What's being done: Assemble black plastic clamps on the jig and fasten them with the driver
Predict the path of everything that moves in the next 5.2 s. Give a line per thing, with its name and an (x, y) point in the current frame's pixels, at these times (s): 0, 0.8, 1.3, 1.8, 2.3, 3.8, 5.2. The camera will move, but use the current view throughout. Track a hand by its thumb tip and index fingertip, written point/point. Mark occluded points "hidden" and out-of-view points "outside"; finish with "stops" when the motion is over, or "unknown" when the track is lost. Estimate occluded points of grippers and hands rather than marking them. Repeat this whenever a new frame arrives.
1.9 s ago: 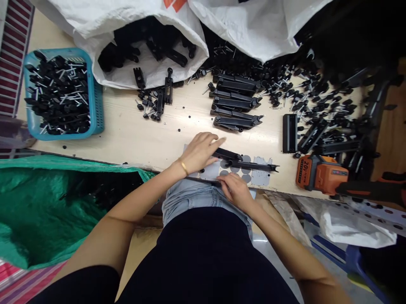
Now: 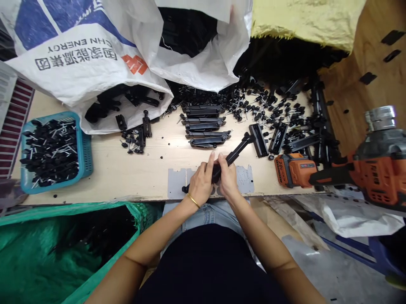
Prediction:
black folding clamp assembly: (221, 167) (206, 215) (224, 200) (210, 156) (207, 154) stops
black plastic channel piece: (258, 140) (258, 140) (258, 140) (260, 136) (244, 172) (215, 182) (214, 181)
short black ball-end link: (147, 125) (147, 125) (147, 125) (147, 125) (147, 123) (205, 177) (206, 177)
left hand: (209, 177)/(211, 153) (203, 223)/(209, 208) (233, 211)/(228, 186) (222, 165)/(222, 152) (145, 133)/(143, 122) (205, 179)/(206, 173) (207, 177)/(208, 174)
right hand: (221, 155)/(219, 161) (207, 228)/(218, 234) (216, 166)/(216, 165) (256, 144)/(263, 137) (241, 179)/(248, 173) (212, 185)/(211, 171) (211, 184)/(209, 172)

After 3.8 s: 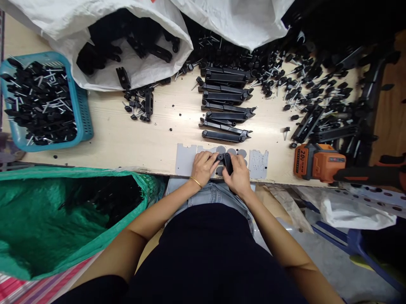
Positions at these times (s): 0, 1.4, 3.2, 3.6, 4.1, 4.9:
black plastic channel piece: (228, 164) (226, 163) (223, 162) (224, 158) (225, 157) (229, 172)
long black forked arm: hidden hidden (349, 55) (346, 103) (278, 138) (275, 151)
left hand: (219, 160)/(219, 153) (220, 158)/(221, 154) (217, 161)/(221, 159) (217, 159)/(221, 155) (222, 159)/(227, 153) (229, 178)/(230, 176)
right hand: (225, 167)/(225, 153) (224, 166)/(224, 153) (338, 55)/(332, 56) (380, 77)/(370, 90) (268, 144)/(280, 146) (248, 148)/(241, 157)

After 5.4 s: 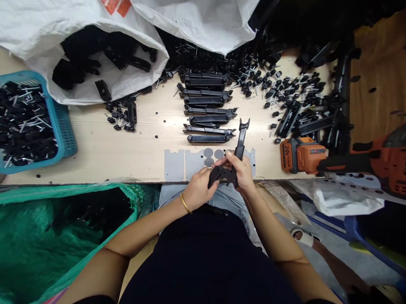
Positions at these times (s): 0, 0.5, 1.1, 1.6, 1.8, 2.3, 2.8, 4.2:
black plastic channel piece: (216, 176) (216, 180) (218, 180) (211, 159) (210, 158) (204, 156) (204, 156) (212, 159)
short black ball-end link: hidden hidden hidden (192, 178) (192, 175) (191, 168) (191, 168) hidden
long black forked arm: (240, 148) (232, 153) (238, 153) (246, 160) (241, 161) (236, 161) (236, 161) (246, 157)
black knob screw: hidden hidden hidden hidden hidden (261, 121) (237, 149) (227, 154)
left hand: (216, 180)/(218, 174) (215, 187)/(216, 180) (213, 187)/(214, 178) (208, 161)/(213, 158) (211, 157)/(217, 155) (154, 102)/(156, 94) (143, 85)/(146, 86) (204, 159)/(209, 154)
right hand: (225, 151)/(223, 161) (222, 154)/(224, 166) (229, 155)/(228, 169) (234, 164)/(234, 174) (261, 128)/(260, 132) (264, 116)/(263, 113) (240, 147)/(239, 144) (229, 160)/(225, 151)

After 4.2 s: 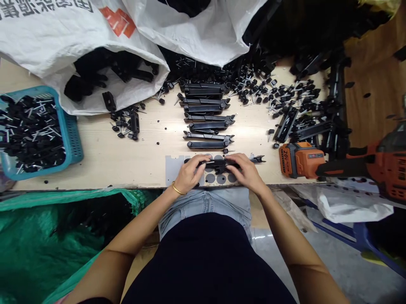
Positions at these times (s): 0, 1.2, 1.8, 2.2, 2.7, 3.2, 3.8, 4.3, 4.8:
black plastic channel piece: (211, 165) (203, 162) (203, 162) (202, 162) (208, 162) (203, 180) (205, 195) (219, 203) (209, 211)
short black ball-end link: hidden (192, 176) (192, 176) (192, 176) (195, 179) (190, 196) (192, 211) hidden hidden
long black forked arm: (243, 163) (235, 167) (238, 165) (240, 165) (243, 167) (249, 175) (248, 175) (257, 208) (247, 213)
black knob screw: (226, 159) (234, 154) (224, 159) (222, 162) hidden hidden hidden hidden hidden
left hand: (203, 164)/(208, 160) (187, 164)/(190, 160) (188, 163)/(190, 158) (188, 163)/(190, 159) (199, 165)/(202, 160) (210, 183)/(206, 186) (219, 165)/(226, 192) (177, 260)/(221, 184) (195, 213)/(214, 193)
right hand: (228, 165)/(224, 157) (233, 158)/(234, 151) (227, 164)/(226, 160) (224, 166)/(219, 162) (230, 170)/(220, 161) (231, 178)/(220, 167) (236, 176)/(240, 159) (230, 200)/(234, 196) (220, 216)/(222, 208)

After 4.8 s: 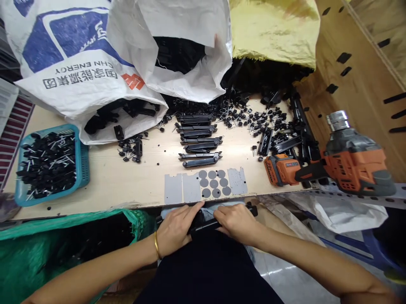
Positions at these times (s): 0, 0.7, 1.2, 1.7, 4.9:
black plastic channel piece: (204, 222) (202, 222) (223, 203) (202, 174) hidden
long black forked arm: (235, 215) (216, 227) (234, 200) (215, 170) hidden
left hand: (191, 226)/(207, 203) (200, 242)/(207, 213) (233, 215)/(230, 192) (222, 182)/(220, 169) (218, 160)/(214, 147)
right hand: (215, 227)/(217, 219) (209, 247)/(221, 248) (222, 189)/(211, 185) (304, 163)/(305, 154) unknown

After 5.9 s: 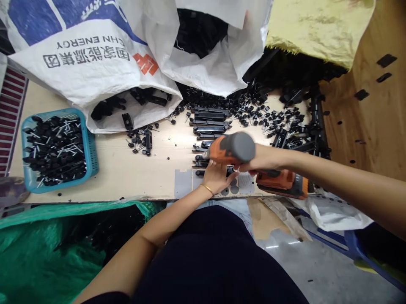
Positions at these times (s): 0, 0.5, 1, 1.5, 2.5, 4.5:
orange cordless impact driver: (255, 162) (270, 112) (278, 121) (267, 130) hidden (318, 199)
left hand: (234, 167)/(226, 150) (218, 118)/(211, 105) (217, 119)/(210, 105) (217, 119)/(211, 106) (218, 136)/(219, 120) (231, 134)/(225, 129)
right hand: (238, 171)/(232, 161) (247, 123)/(245, 116) (246, 133)/(248, 125) (247, 140)/(244, 133) unknown

